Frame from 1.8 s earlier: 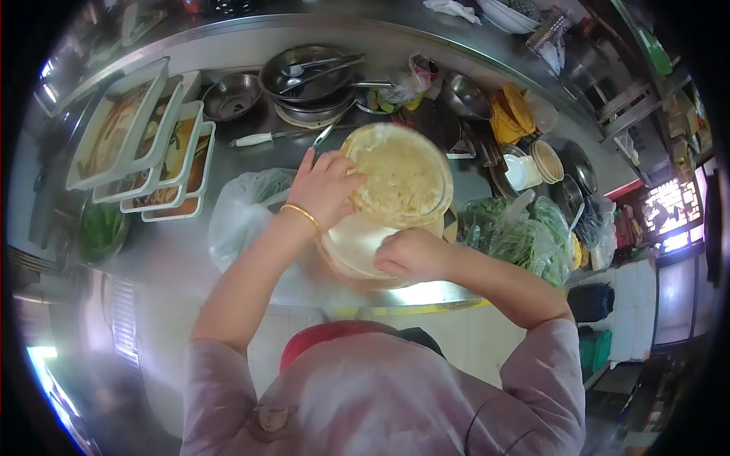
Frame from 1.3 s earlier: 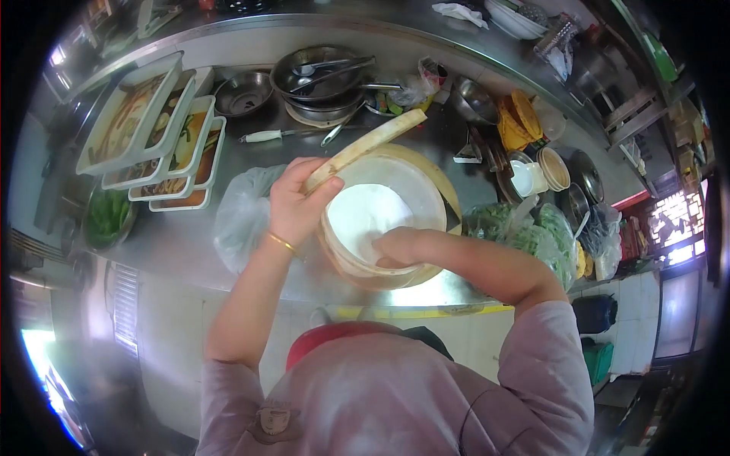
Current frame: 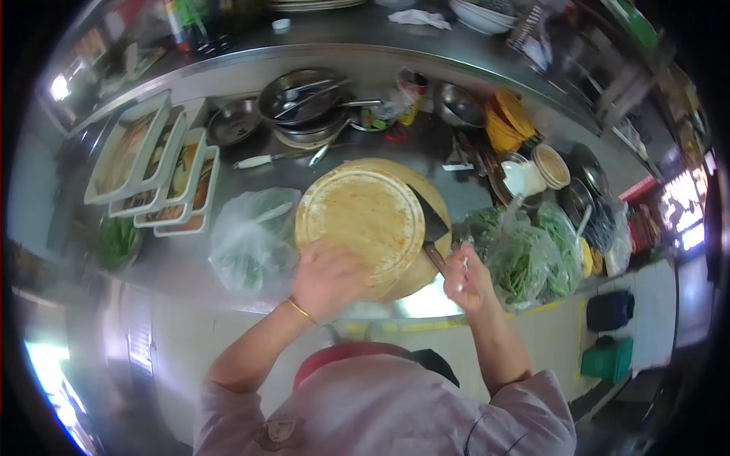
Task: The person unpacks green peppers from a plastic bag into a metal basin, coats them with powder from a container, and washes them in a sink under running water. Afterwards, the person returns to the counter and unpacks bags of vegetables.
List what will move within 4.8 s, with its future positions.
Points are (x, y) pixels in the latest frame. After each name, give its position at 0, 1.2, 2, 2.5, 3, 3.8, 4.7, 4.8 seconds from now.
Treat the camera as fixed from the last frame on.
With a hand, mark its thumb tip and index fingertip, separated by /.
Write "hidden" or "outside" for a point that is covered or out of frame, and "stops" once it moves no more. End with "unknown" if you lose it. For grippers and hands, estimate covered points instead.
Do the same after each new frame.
round yellowish bucket lid: (359, 227) (328, 231) (328, 231) (328, 231) hidden hidden hidden hidden
metal basin of green peppers: (119, 242) (119, 242) (86, 251) (68, 236) (72, 193) (96, 156) (103, 161) (103, 161)
white faucet knob: hidden hidden hidden hidden (48, 153) (69, 137) stops
left hand: (362, 291)/(368, 273) (110, 291)/(115, 289) (83, 283)/(84, 281) (64, 261)/(64, 259) (63, 215)/(64, 214) (93, 162)/(93, 168) (84, 158)/(86, 159) (85, 157)/(86, 154)
right hand: (466, 243)/(466, 257) (99, 214)/(99, 210) (59, 236)/(59, 231) (59, 227)/(57, 221) (64, 186)/(62, 182) (70, 139)/(72, 135) (87, 150)/(87, 151) (86, 151)/(86, 152)

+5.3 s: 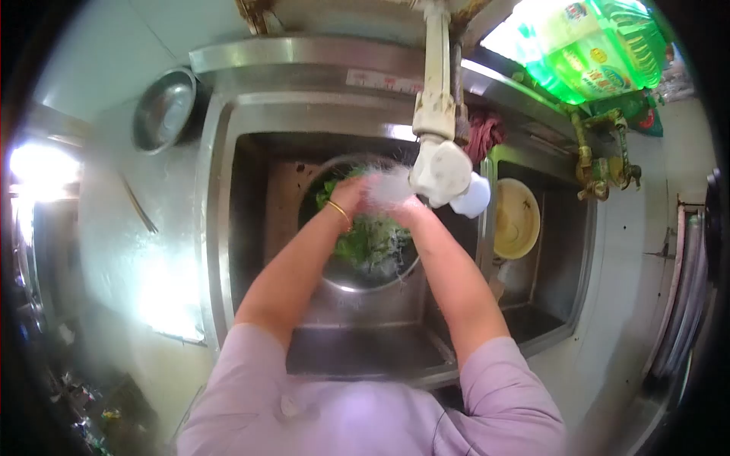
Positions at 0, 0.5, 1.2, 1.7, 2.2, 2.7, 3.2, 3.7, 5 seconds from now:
left hand: (365, 180)/(372, 180) (342, 249)/(346, 219) (342, 234)/(315, 220) (331, 226)/(321, 200) (341, 218)/(325, 192) (343, 240)/(335, 214) (355, 211)/(354, 186) (350, 254)/(340, 211) (332, 228)/(333, 193)
right hand: (372, 191)/(368, 190) (365, 250)/(353, 224) (366, 209)/(391, 203) (373, 239)/(390, 217) (347, 231)/(360, 202) (360, 247)/(364, 211) (357, 241)/(365, 212) (342, 240)/(345, 208) (375, 225)/(369, 194)

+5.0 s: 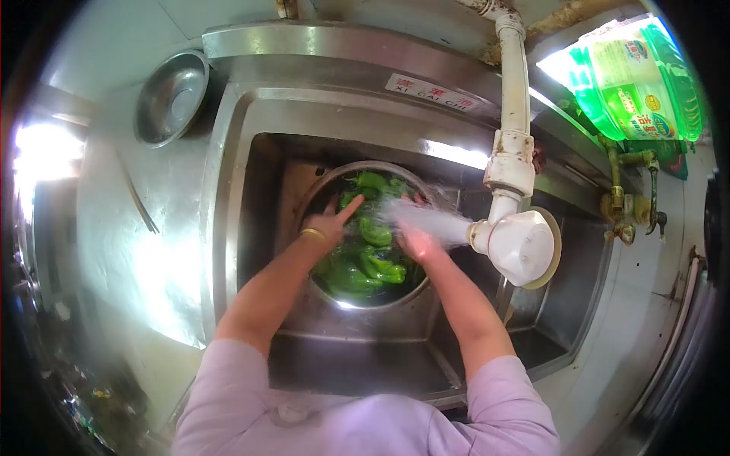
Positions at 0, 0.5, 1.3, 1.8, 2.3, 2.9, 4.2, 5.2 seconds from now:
metal basin of green peppers: (367, 235) (367, 235) (367, 235) (367, 235) (369, 238) (370, 239) (276, 350) (86, 202)
left hand: (351, 242)/(354, 204) (354, 278)/(356, 235) (390, 191)/(391, 184) (415, 207)/(432, 218) (298, 234)/(294, 222) (295, 240)/(297, 232) (151, 370)/(158, 359) (70, 235)/(69, 230)
right hand: (395, 241)/(392, 209) (382, 272)/(382, 234) (406, 194)/(398, 193) (414, 240)/(414, 232) (514, 288)/(509, 276) (542, 307)/(540, 291) (443, 365)/(419, 361) (134, 240)/(146, 217)

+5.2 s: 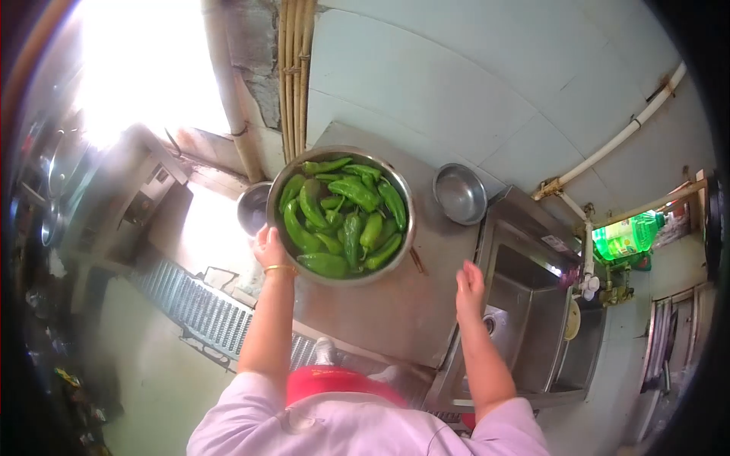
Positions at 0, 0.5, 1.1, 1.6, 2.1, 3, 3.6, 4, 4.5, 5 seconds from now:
metal basin of green peppers: (341, 215) (355, 170) (357, 160) (357, 160) hidden hidden hidden hidden hidden hidden
left hand: (274, 228)/(272, 221) (293, 177)/(289, 174) (249, 448)/(253, 444) (223, 434)/(221, 431) (199, 441)/(202, 439) outside outside outside unknown
right hand: (460, 272)/(466, 263) (495, 364)/(491, 365) (448, 323)/(441, 328) (194, 346)/(191, 324) (116, 290)/(118, 283) (82, 364)/(82, 359) unknown

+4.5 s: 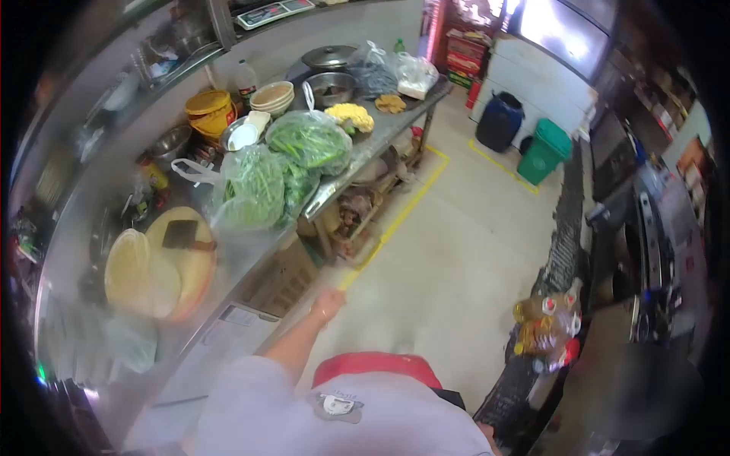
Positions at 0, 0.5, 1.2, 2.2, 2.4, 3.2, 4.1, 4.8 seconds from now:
clear bag of green beans: (250, 192) (250, 192) (240, 171) (276, 126) (272, 132) (270, 98) (369, 92) (365, 97)
left hand: (339, 295)/(338, 292) (241, 229)/(232, 222) (182, 184)/(189, 181) (240, 99)/(249, 104) (241, 140)/(245, 143) (238, 150)/(227, 148) (319, 105)/(313, 104) (158, 288)/(164, 298)
right hand: (475, 418)/(472, 422) (374, 175)/(375, 163) (234, 95)/(231, 96) (253, 114)/(249, 115) (251, 115)/(249, 117) (276, 63)/(275, 66) (369, 86)/(368, 84) (342, 74)/(338, 72)

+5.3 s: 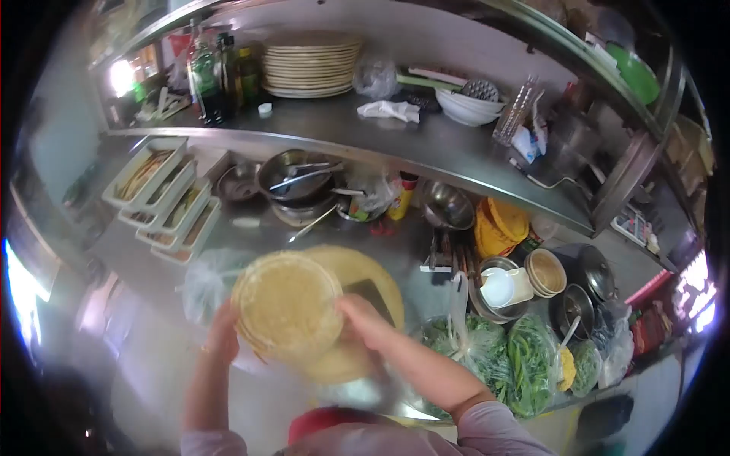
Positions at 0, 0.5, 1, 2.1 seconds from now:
round yellowish bucket lid: (286, 303) (277, 311) (283, 321) hidden
white plastic powder bucket: (294, 331) (289, 336) (305, 332) outside
left hand: (237, 310)/(243, 294) (235, 311)/(245, 295) (250, 366)/(270, 344) outside
right hand: (340, 300)/(338, 301) (321, 303)/(328, 305) (364, 327)/(340, 343) (571, 401)/(566, 396)

